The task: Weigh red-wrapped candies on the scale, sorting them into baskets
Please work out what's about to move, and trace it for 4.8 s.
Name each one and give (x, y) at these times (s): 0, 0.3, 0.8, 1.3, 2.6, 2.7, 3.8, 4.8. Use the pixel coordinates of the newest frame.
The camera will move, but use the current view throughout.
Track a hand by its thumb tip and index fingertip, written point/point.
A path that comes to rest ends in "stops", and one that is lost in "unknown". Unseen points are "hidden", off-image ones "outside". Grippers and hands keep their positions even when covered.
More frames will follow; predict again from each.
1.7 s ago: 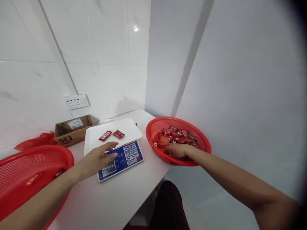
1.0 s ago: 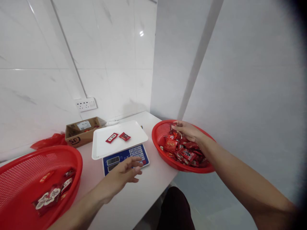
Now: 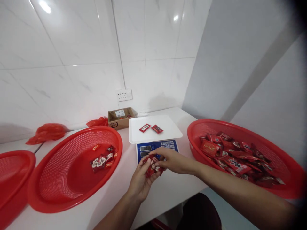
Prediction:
red plastic basket: (77, 167) (77, 167) (77, 167) (77, 167) (77, 167) (77, 167) hidden (96, 148)
handful of red-wrapped candies: (153, 166) (150, 163) (149, 167) (157, 172) (155, 167) (157, 166) (170, 159) (171, 170)
left hand: (151, 159)/(151, 156) (143, 156)/(145, 154) (147, 159)/(149, 159) (157, 164)/(158, 165) (157, 169)/(157, 167) (158, 170)/(158, 168) unknown
right hand: (156, 165)/(147, 157) (155, 161)/(148, 153) (155, 148)/(150, 142) (168, 144)/(166, 143) (162, 151)/(158, 143) (161, 156)/(156, 149) (174, 156)/(171, 155) (174, 170)/(171, 166)

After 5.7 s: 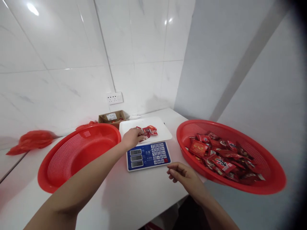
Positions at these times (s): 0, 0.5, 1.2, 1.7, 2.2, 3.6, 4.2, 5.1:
red candy with white label: (134, 131) (134, 131) (134, 131) (138, 130) (136, 126) (103, 148) stops
red candy with dark label: (147, 131) (147, 131) (147, 131) (147, 131) (147, 131) (138, 123) (68, 167) (68, 167)
left hand: (145, 137)/(144, 136) (150, 156)/(153, 155) (160, 171)/(166, 162) (141, 131)/(140, 128) (138, 123)/(137, 121) (115, 170)/(117, 153) stops
right hand: (169, 170)/(167, 168) (165, 173)/(162, 170) (161, 168)/(157, 172) (162, 163)/(158, 161) (160, 164)/(157, 163) (136, 121)/(134, 123) (128, 139)/(125, 139) (133, 137)/(131, 128)

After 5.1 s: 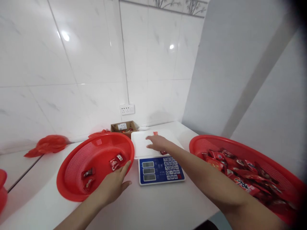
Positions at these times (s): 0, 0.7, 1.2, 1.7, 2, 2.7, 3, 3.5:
red candy with blue print: hidden hidden hidden hidden hidden hidden (225, 138) (155, 141)
red candy with gold print: hidden hidden hidden hidden hidden hidden (231, 138) (168, 133)
right hand: (147, 147)/(144, 139) (149, 137)/(150, 133) (140, 140)/(136, 129) unknown

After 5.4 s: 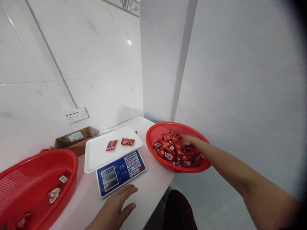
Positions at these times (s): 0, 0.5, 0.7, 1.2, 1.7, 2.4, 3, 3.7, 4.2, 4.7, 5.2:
handful of red-wrapped candies: (181, 142) (172, 129) (145, 133) (111, 139) (122, 137) (126, 170) (122, 206) (123, 197) (116, 211) (134, 224) (134, 222)
red candy with white lettering: hidden hidden hidden hidden hidden hidden (143, 180) (132, 157) (119, 152) stops
left hand: (132, 204)/(138, 190) (140, 184)/(142, 172) (131, 144)/(135, 143) (105, 139)/(107, 139) (102, 147)/(103, 145) (126, 174)/(129, 168) (124, 203)/(126, 199) (125, 194)/(127, 192) (119, 210)/(120, 203) outside/(132, 212) (135, 223)/outside
right hand: (182, 148)/(176, 140) (168, 129)/(167, 122) (143, 134)/(140, 125) (107, 136)/(109, 128) (117, 138)/(119, 130) (123, 163)/(123, 158) (141, 179)/(142, 169) (129, 158)/(125, 155) (125, 169)/(121, 166) (130, 223)/(138, 228) (132, 210)/(140, 223)

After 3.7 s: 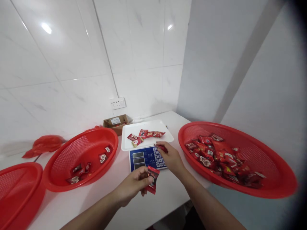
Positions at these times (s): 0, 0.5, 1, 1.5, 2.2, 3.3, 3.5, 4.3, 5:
red candy with blue print: (143, 134) (143, 134) (143, 134) (143, 134) (143, 134) (143, 134) (143, 134) (143, 133) (90, 155)
handful of red-wrapped candies: (152, 180) (144, 187) (159, 206) (159, 204) (226, 155) hidden hidden hidden hidden
red candy with white lettering: (162, 148) (150, 141) stops
red and cream candy: (136, 141) (136, 141) (136, 141) (136, 141) (136, 141) (124, 130) (110, 135) hidden hidden
left hand: (154, 178)/(155, 177) (147, 188)/(148, 183) (159, 216)/(157, 195) (160, 205)/(158, 212) (138, 150)/(139, 147) (126, 133)/(125, 130) (112, 138)/(110, 136) (146, 136)/(147, 133) unknown
right hand: (159, 148)/(156, 144) (155, 157)/(151, 153) (156, 203)/(162, 211) (158, 194)/(165, 208) (216, 152)/(217, 147) (182, 156)/(181, 146) (182, 156)/(181, 146) (182, 156)/(180, 146) (159, 137)/(157, 132)

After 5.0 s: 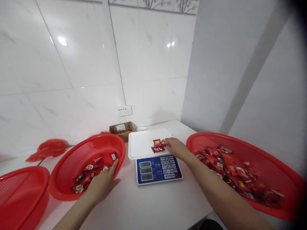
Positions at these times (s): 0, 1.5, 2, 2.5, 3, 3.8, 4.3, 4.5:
red candy with yellow label: (157, 142) (155, 142) (154, 142) (155, 143) (155, 143) (156, 143) (160, 143) (165, 143)
handful of red-wrapped candies: hidden hidden hidden (112, 155) (91, 173) (102, 142) (148, 143) (152, 144)
right hand: (167, 146)/(165, 141) (156, 143)/(153, 140) (157, 144)/(152, 141) (156, 145)/(152, 141) (156, 145)/(152, 141) (157, 144)/(153, 141) (163, 142)/(159, 138) (163, 150)/(160, 142)

